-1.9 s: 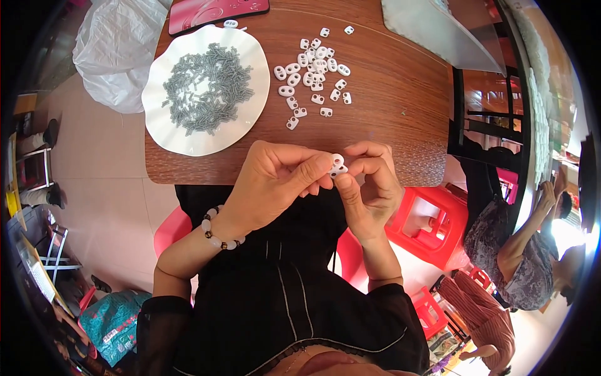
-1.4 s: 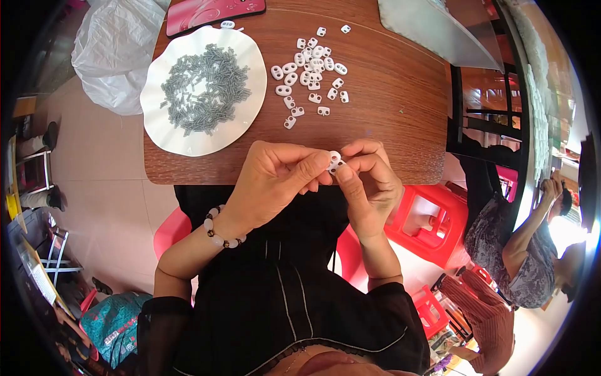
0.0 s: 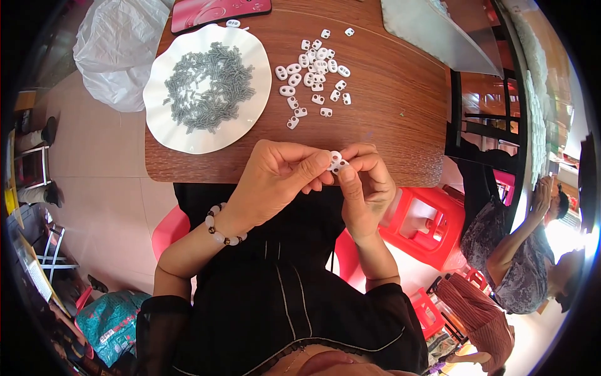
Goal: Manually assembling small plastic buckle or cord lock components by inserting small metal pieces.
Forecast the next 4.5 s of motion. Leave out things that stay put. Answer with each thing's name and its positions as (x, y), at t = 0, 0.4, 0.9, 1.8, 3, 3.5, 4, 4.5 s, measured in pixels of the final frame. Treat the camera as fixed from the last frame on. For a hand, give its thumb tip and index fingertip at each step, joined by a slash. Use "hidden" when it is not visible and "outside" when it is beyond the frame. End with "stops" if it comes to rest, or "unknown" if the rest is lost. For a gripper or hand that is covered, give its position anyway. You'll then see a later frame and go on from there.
white two-hole cord lock: (336, 163) (336, 164) (338, 164) (356, 182) (348, 171) (345, 154) (355, 146) (360, 146)
left hand: (327, 155)/(336, 167) (325, 155)/(334, 169) (330, 157)/(336, 168) (356, 176)/(352, 188) (343, 168)/(343, 187) (341, 146)/(345, 164) (348, 144)/(353, 158) (352, 145)/(360, 158)
right hand: (340, 169)/(344, 170) (339, 170)/(344, 173) (342, 171)/(344, 172) (356, 197)/(339, 153) (344, 178)/(328, 156) (352, 163)/(333, 131) (366, 151)/(347, 124) (374, 148)/(351, 130)

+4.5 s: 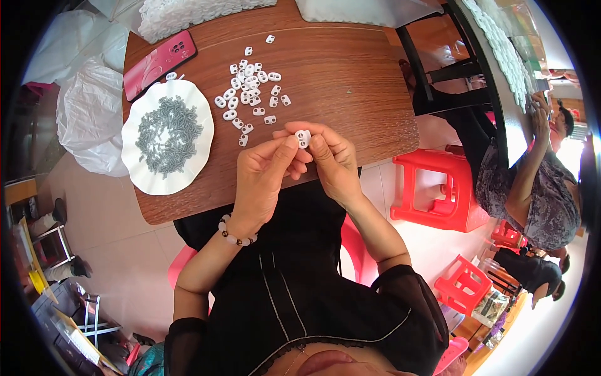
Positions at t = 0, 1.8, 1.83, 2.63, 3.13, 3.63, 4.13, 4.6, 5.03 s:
white two-hole cord lock: (302, 138) (293, 144) (293, 144) (292, 146) (292, 141) outside hidden hidden hidden
left hand: (292, 141)/(308, 149) (276, 141)/(289, 154) (277, 141)/(290, 154) (276, 144)/(292, 150) (277, 140)/(292, 148) (275, 141)/(289, 148) (279, 142)/(291, 148) stops
right hand: (315, 135)/(291, 127) (301, 145)/(277, 137) (301, 146)/(278, 138) (298, 153)/(286, 133) (298, 147)/(287, 129) outside outside (266, 94)/(259, 88) (264, 95)/(264, 89)

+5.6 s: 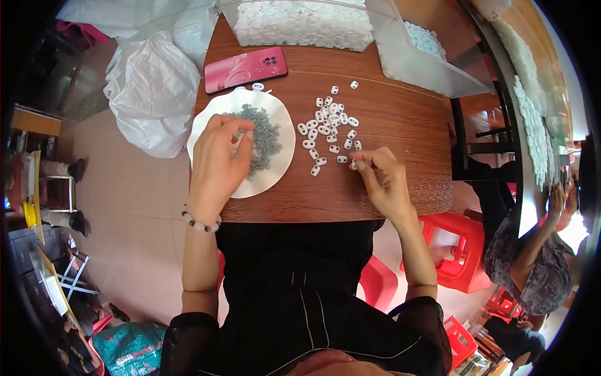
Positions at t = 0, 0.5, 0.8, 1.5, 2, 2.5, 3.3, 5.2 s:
white rectangular cord lock insert: (354, 164) (343, 178) (332, 175) (286, 150) hidden hidden hidden (335, 187)
small metal spring: hidden hidden hidden hidden (256, 145) hidden hidden (329, 189)
left hand: (252, 134)/(252, 128) (255, 135)/(253, 132) (260, 135)/(256, 131) (250, 131)/(256, 137) (251, 139)/(256, 150) (252, 140)/(261, 155) (247, 137)/(243, 141) (322, 188)/(325, 190)
right hand: (362, 164)/(357, 157) (346, 181)/(344, 172) (333, 179)/(331, 169) (290, 153)/(286, 143) (269, 147)/(266, 141) (270, 149)/(272, 147) (274, 148)/(276, 150) (338, 193)/(341, 193)

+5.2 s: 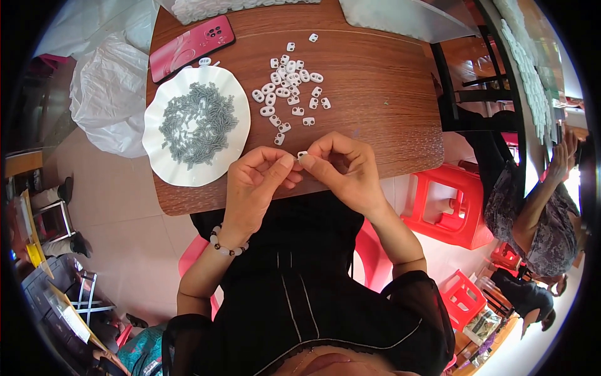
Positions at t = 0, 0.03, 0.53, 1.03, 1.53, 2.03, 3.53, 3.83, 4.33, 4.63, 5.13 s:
white rectangular cord lock insert: (302, 155) (303, 155) (303, 158) (300, 159) (302, 158) (301, 159) (302, 160) (301, 158) (319, 150) (335, 141) (330, 152)
small metal spring: (296, 159) (296, 159) (296, 159) (295, 160) (296, 160) (296, 161) (297, 162) (296, 161) (310, 150) (326, 142) (321, 152)
left hand: (286, 159)/(292, 161) (286, 159)/(292, 161) (286, 160)/(291, 160) (288, 162)/(292, 161) (288, 161)/(293, 161) (290, 162)/(294, 161) (287, 162)/(293, 160) (286, 163)/(293, 160) (268, 143)/(275, 138) (279, 113)/(279, 106) (288, 44)/(284, 44)
right hand: (307, 162)/(311, 161) (307, 162)/(311, 162) (310, 158)/(312, 163) (308, 162)/(311, 165) (306, 162)/(310, 164) (305, 163)/(310, 164) (308, 162)/(309, 165) (307, 162)/(308, 163) (325, 151)/(327, 155) (339, 145)/(340, 149) (337, 155)/(340, 159)

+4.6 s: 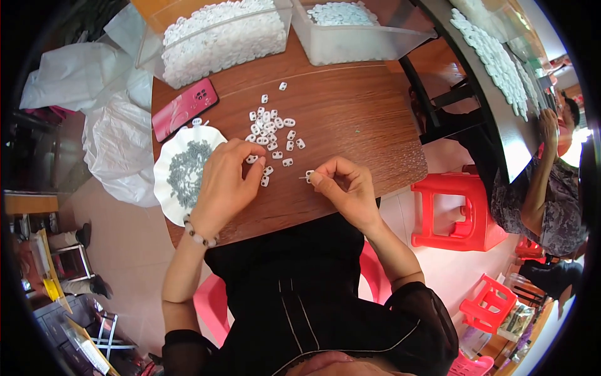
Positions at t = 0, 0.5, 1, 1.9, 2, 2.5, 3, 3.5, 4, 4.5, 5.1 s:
white rectangular cord lock insert: (310, 176) (304, 185) (305, 185) (308, 183) (307, 187) (296, 196) (296, 197) (295, 198) (292, 199) (293, 213) (293, 217)
small metal spring: (302, 178) (296, 187) (296, 187) (297, 188) (298, 188) (289, 196) (289, 198) (288, 198) hidden hidden hidden
white oval cord lock housing: hidden hidden hidden (273, 184) (281, 193) (278, 194) (281, 197) (282, 197) (286, 200) (289, 208) (290, 212)
left hand: (259, 159)/(259, 154) (263, 97)/(260, 96) (262, 124)/(262, 116) (265, 189)/(270, 174) (272, 194)/(280, 183) (268, 195)/(279, 190) (272, 197)/(284, 193) (273, 197)/(284, 193) (278, 203)/(283, 196) (277, 208)/(284, 202) (281, 213)/(289, 213)
right hand: (313, 179)/(316, 181) (310, 187)/(315, 190) (296, 188)/(301, 188) (313, 187)/(313, 186) (314, 190)/(312, 189) (302, 194)/(301, 198) (303, 198)/(302, 202) (301, 199)/(302, 202) (297, 202)/(298, 203) (292, 217)/(285, 191) (293, 227)/(276, 199)

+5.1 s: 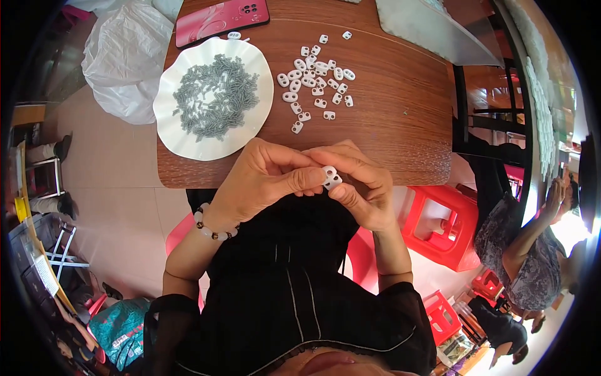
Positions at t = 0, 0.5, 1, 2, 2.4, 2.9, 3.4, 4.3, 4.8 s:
white rectangular cord lock insert: (333, 181) (335, 184) (330, 187) (330, 170) (330, 162) (325, 157) (322, 154) hidden hidden
white oval cord lock housing: (330, 174) (331, 176) (327, 182) (326, 176) (333, 157) (328, 152) (325, 148) hidden hidden
left hand: (321, 173)/(325, 175) (325, 175)/(327, 178) (321, 179)/(326, 182) (320, 177)/(326, 181) (322, 155)/(331, 160) (316, 148)/(324, 160) (313, 145)/(322, 154) (311, 137)/(325, 155) (311, 136)/(324, 155)
right hand: (330, 194)/(318, 153) (332, 197)/(315, 155) (325, 198)/(310, 165) (322, 187)/(308, 164) (338, 164)/(316, 136) (333, 158)/(313, 133) (331, 156)/(312, 132) (450, 15)/(459, 16) (349, 67)/(346, 60)

